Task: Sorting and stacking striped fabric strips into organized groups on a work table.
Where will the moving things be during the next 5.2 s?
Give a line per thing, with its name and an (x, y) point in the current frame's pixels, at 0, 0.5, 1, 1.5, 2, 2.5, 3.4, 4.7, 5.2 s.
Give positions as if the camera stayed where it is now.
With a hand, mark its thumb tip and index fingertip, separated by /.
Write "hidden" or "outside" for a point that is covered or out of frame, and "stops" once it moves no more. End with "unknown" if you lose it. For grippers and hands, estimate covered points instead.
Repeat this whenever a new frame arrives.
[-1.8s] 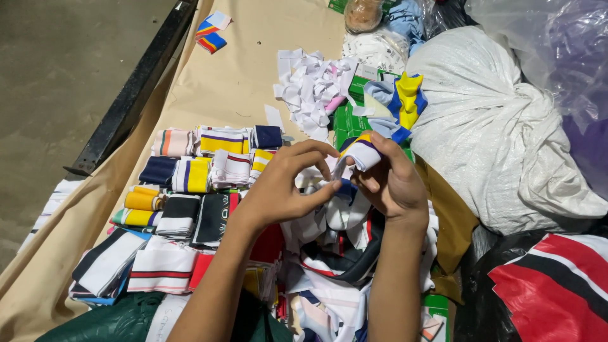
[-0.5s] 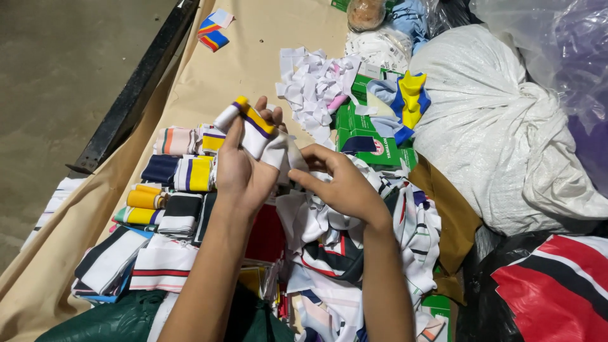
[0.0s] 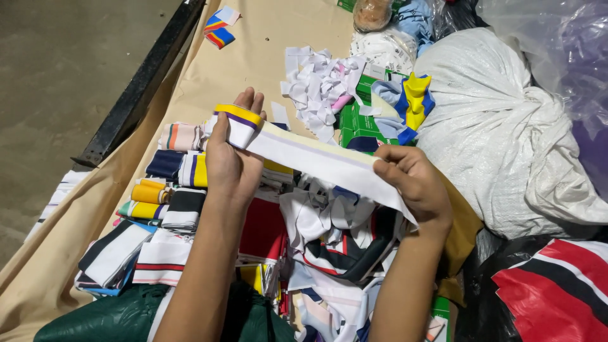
white strip with yellow and purple stripes: (304, 157) (351, 161) (349, 159) (305, 145) (307, 139) (321, 149) (339, 162) (312, 134) (338, 148)
left hand: (221, 111)/(242, 91) (319, 136)/(324, 141) (354, 192)/(348, 213) (300, 119)/(335, 120) (298, 119)/(325, 105) (288, 117)/(310, 120) (324, 130)/(330, 152) (313, 146)/(291, 98) (295, 120)/(331, 159)
right hand: (372, 161)/(372, 174) (407, 162)/(384, 139) (399, 125)/(390, 105) (360, 124)/(357, 134) (311, 149)/(307, 159) (367, 149)/(353, 153) (358, 169)/(350, 172) (327, 156)/(326, 119) (340, 134)/(324, 134)

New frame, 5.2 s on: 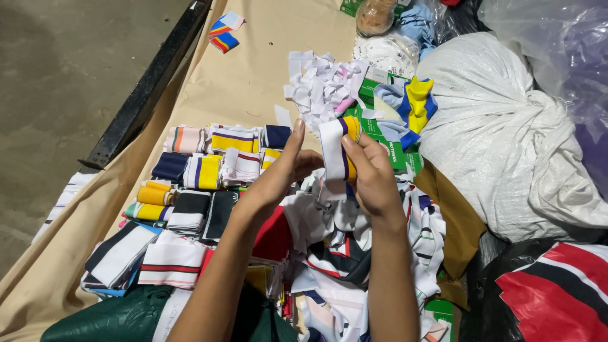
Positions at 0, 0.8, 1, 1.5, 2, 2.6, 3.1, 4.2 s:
white strip with yellow and purple stripes: (339, 152) (273, 145) (273, 143) (277, 144) (294, 148) (318, 148) (322, 153) (276, 140)
left hand: (296, 124)/(333, 163) (242, 108)/(270, 102) (239, 107)/(271, 105) (236, 109)/(272, 107) (273, 116)/(305, 119) (333, 148)/(337, 126) (329, 156)/(328, 125) (188, 106)/(203, 108)
right hand: (342, 138)/(326, 139) (297, 174)/(294, 183) (300, 168)/(298, 182) (307, 162)/(304, 139) (306, 163)/(308, 160) (334, 145)/(339, 134) (330, 143)/(337, 132) (287, 128)/(285, 119)

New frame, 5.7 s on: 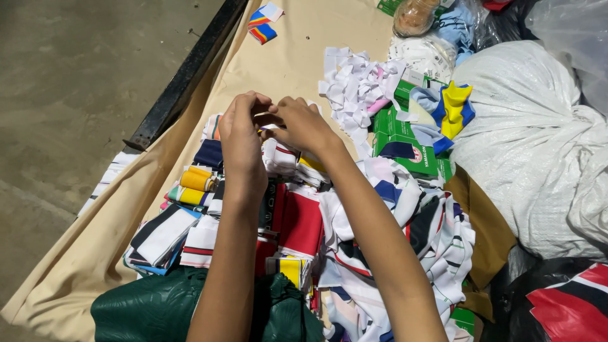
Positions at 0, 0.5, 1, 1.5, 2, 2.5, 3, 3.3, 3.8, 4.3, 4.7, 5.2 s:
white strip with yellow and purple stripes: hidden hidden hidden hidden (296, 127) (287, 130) (287, 130) (287, 130) (291, 126) (295, 121) (298, 117) (293, 108)
left hand: (255, 95)/(271, 104) (257, 94)/(273, 104) (281, 96)/(295, 108) (277, 96)/(292, 108) (291, 100)/(303, 112) (394, 180)/(378, 184) (361, 141)/(352, 151) (335, 112)/(336, 129) (288, 99)/(303, 113) (288, 101)/(302, 110) (289, 101)/(296, 109) (293, 106)/(289, 106)
right hand: (272, 133)/(272, 121) (279, 126)/(275, 127) (280, 134)/(285, 133) (276, 130)/(267, 122) (293, 104)/(286, 102) (335, 129)/(333, 116) (305, 133)/(300, 137) (316, 107)/(296, 124) (291, 131)/(296, 130) (285, 135)/(284, 122) (288, 127)/(293, 115) (300, 110)/(303, 94)

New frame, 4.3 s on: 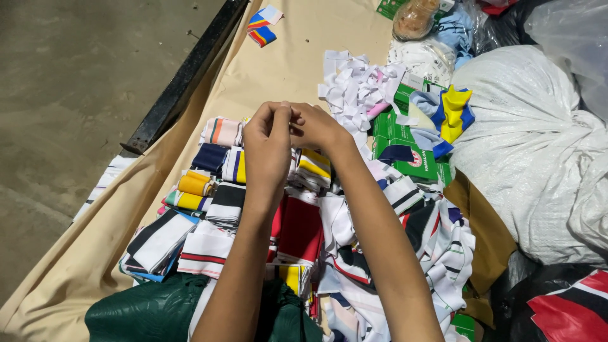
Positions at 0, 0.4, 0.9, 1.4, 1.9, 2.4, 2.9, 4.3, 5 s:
white strip with yellow and purple stripes: (294, 125) (297, 121) (292, 112) (289, 120) (286, 123) (287, 125) (285, 135) hidden (291, 133)
left hand: (286, 105)/(301, 114) (288, 106)/(295, 113) (292, 111)/(288, 110) (288, 118)/(269, 123) (281, 132)/(266, 120) (285, 129)/(274, 128) (290, 129)/(276, 127) (308, 123)/(295, 130) (364, 208)/(367, 195)
right hand: (284, 139)/(282, 125) (287, 131)/(292, 119) (299, 114)/(302, 98) (293, 121)/(284, 112) (285, 123)/(280, 117) (283, 131)/(276, 122) (290, 139)/(283, 117) (322, 123)/(338, 121) (384, 168)/(376, 163)

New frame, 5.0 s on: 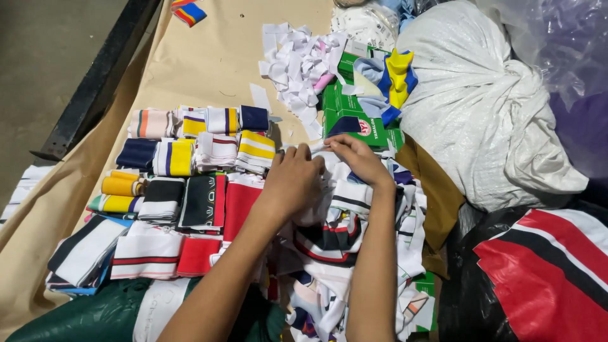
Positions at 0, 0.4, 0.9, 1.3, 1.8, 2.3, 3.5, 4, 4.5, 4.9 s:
black strip with red and white stripes: (330, 237) (346, 242) (348, 190) (349, 181) (348, 281) (346, 294) hidden hidden hidden hidden
bunch of dark gray and white strips: hidden hidden hidden hidden hidden (309, 177) (331, 142) (332, 140) (292, 182) hidden
left hand: (315, 186)/(317, 172) (343, 237)/(345, 231) (318, 132)/(321, 129) (347, 164)/(337, 146) (340, 197)/(331, 172) (400, 268)/(412, 239) (319, 137)/(311, 132) (320, 141)/(321, 137) (285, 106)/(296, 107) (319, 128)/(317, 126)
right hand: (331, 143)/(324, 139) (328, 140)/(321, 140) (356, 166)/(344, 153) (373, 138)/(365, 138) (331, 172)/(334, 142) (364, 166)/(362, 142) (338, 133)/(331, 122) (346, 146)/(340, 132) (280, 207)/(287, 166) (328, 158)/(316, 142)

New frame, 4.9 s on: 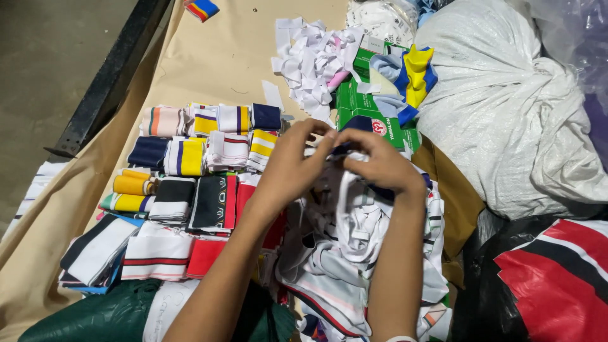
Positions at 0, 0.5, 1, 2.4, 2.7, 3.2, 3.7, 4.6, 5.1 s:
navy blue fabric strip: (344, 149) (361, 138) (354, 145) (368, 134) (363, 130) (348, 137) (335, 133) (339, 134) (328, 147)
left hand: (335, 134)/(332, 131) (364, 137)/(346, 134) (344, 155)/(344, 151) (337, 139)/(337, 139) (347, 134)/(335, 134) (352, 139)/(350, 122) (330, 128)/(337, 121) (327, 115)/(331, 108) (290, 94)/(338, 112)
right hand: (343, 163)/(330, 146) (363, 153)/(355, 125) (367, 131)/(356, 120) (388, 104)/(378, 131) (368, 120)/(362, 105) (362, 144)/(356, 115) (347, 146)/(350, 113) (354, 131)/(361, 149) (353, 121)/(362, 108)

